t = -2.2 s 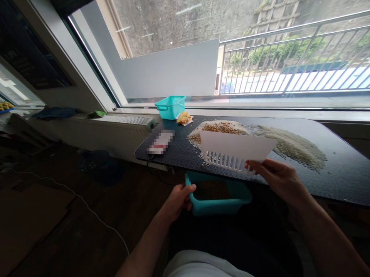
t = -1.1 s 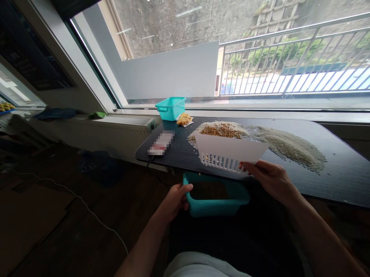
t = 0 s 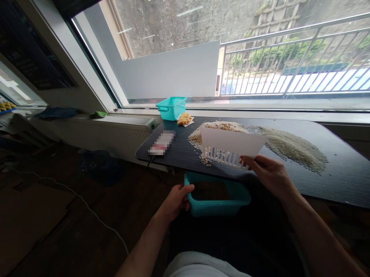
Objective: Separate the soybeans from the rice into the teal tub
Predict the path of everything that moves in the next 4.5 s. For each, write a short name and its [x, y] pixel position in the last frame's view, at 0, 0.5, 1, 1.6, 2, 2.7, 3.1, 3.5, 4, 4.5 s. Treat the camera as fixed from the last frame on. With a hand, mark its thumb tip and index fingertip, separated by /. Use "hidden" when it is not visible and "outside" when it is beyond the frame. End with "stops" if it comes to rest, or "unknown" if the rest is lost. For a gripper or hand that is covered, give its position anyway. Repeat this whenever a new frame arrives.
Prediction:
white slotted plastic scraper: [231, 147] [228, 148] [226, 150] [238, 157] [229, 158] [226, 150] [210, 153] [238, 143] [228, 140] [230, 150]
right hand: [243, 158]/[243, 164] [242, 160]/[242, 165] [240, 161]/[239, 166] [251, 168]/[250, 173] [243, 169]/[240, 170] [239, 162]/[238, 166] [225, 161]/[223, 164] [248, 156]/[245, 160] [240, 149]/[239, 154] [243, 159]/[242, 164]

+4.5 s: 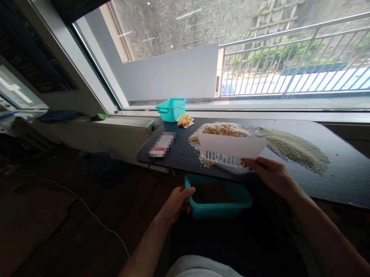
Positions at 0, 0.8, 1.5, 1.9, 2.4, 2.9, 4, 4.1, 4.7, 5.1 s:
white slotted plastic scraper: [230, 151] [264, 168] [238, 153] [236, 153] [234, 149] [238, 153] [231, 153] [232, 153] [231, 157] [227, 156]
right hand: [244, 160]/[243, 165] [276, 185]/[275, 183] [252, 163]/[252, 168] [251, 163]/[250, 168] [248, 159]/[248, 165] [252, 163]/[253, 169] [246, 164]/[246, 170] [247, 164]/[247, 170] [247, 167]/[247, 172] [242, 165]/[242, 171]

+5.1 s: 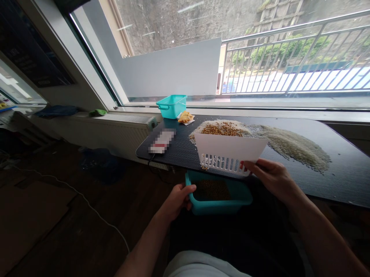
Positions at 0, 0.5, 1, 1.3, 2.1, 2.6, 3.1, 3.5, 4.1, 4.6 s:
white slotted plastic scraper: [228, 153] [231, 156] [227, 155] [230, 156] [229, 156] [223, 158] [246, 150] [239, 146] [252, 142] [295, 136]
right hand: [244, 163]/[243, 169] [248, 166]/[246, 171] [244, 165]/[242, 169] [246, 166]/[244, 170] [241, 169]/[238, 169] [236, 172]/[233, 175] [252, 166]/[250, 167] [246, 160]/[245, 165] [257, 156]/[257, 161] [294, 150]/[297, 154]

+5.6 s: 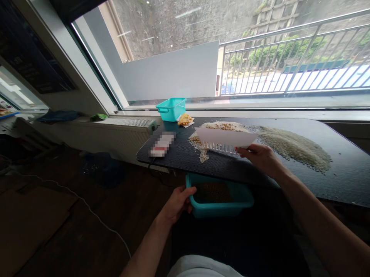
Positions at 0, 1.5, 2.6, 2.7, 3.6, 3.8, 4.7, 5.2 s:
white slotted plastic scraper: [225, 141] [226, 144] [233, 146] [236, 145] [238, 147] [230, 149] [215, 155] [226, 146]
teal tub containing soybeans: [220, 197] [220, 197] [220, 197] [220, 196] [220, 197] [220, 197] [208, 192] [210, 192]
left hand: [196, 186]/[193, 194] [197, 187]/[193, 194] [197, 187]/[192, 195] [197, 187]/[191, 195] [197, 187]/[192, 195] [197, 187]/[192, 194] [188, 182]/[183, 190] [189, 183]/[185, 190]
right hand: [237, 150]/[237, 151] [238, 152]/[237, 153] [247, 155]/[246, 156] [249, 155]/[248, 156] [250, 157]/[249, 157] [246, 157]/[245, 158] [230, 163]/[227, 163] [240, 156]/[238, 158]

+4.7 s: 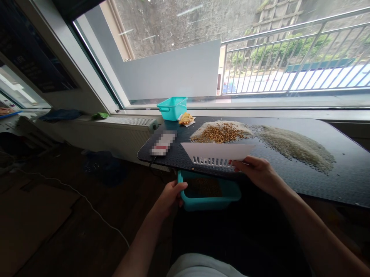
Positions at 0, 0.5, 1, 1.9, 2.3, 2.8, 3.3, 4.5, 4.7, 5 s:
white slotted plastic scraper: [217, 155] [228, 145] [229, 142] [230, 149] [230, 152] [227, 154] [227, 158] [237, 134] stops
teal tub containing soybeans: [209, 192] [210, 191] [211, 192] [211, 192] [211, 192] [211, 192] [211, 191] [215, 195] stops
left hand: [189, 181]/[184, 189] [190, 182]/[186, 189] [190, 182]/[186, 189] [190, 182]/[186, 189] [190, 182]/[186, 189] [190, 182]/[185, 190] [190, 182]/[185, 189] [195, 185]/[193, 191] stops
right hand: [232, 162]/[229, 163] [241, 156]/[239, 157] [242, 152]/[240, 155] [243, 158]/[241, 160] [242, 162]/[240, 162] [241, 164]/[240, 165] [241, 169]/[240, 169] unknown

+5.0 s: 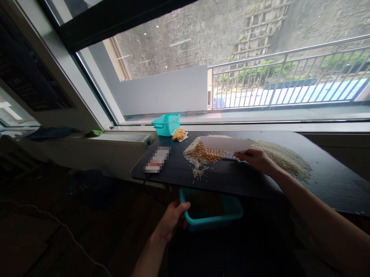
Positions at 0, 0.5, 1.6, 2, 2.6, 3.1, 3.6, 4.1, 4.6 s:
white slotted plastic scraper: [226, 147] [224, 151] [257, 148] [250, 156] [228, 153] [212, 162] [246, 162] [258, 185] [249, 166]
teal tub containing soybeans: [210, 210] [215, 213] [232, 217] [230, 217] [224, 213] [224, 212] stops
left hand: [190, 201]/[188, 207] [192, 201]/[189, 210] [203, 208]/[202, 214] [202, 205]/[201, 213] [199, 204]/[198, 212] [199, 205]/[198, 211] [199, 205]/[199, 210] [199, 206]/[199, 210] [195, 204]/[194, 210]
right hand: [236, 154]/[238, 157] [235, 158]/[238, 162] [263, 160]/[260, 163] [262, 164]/[260, 169] [238, 162]/[237, 168] [224, 170]/[225, 178] [259, 178]/[258, 180] [274, 206]/[269, 200] [261, 179]/[259, 180]

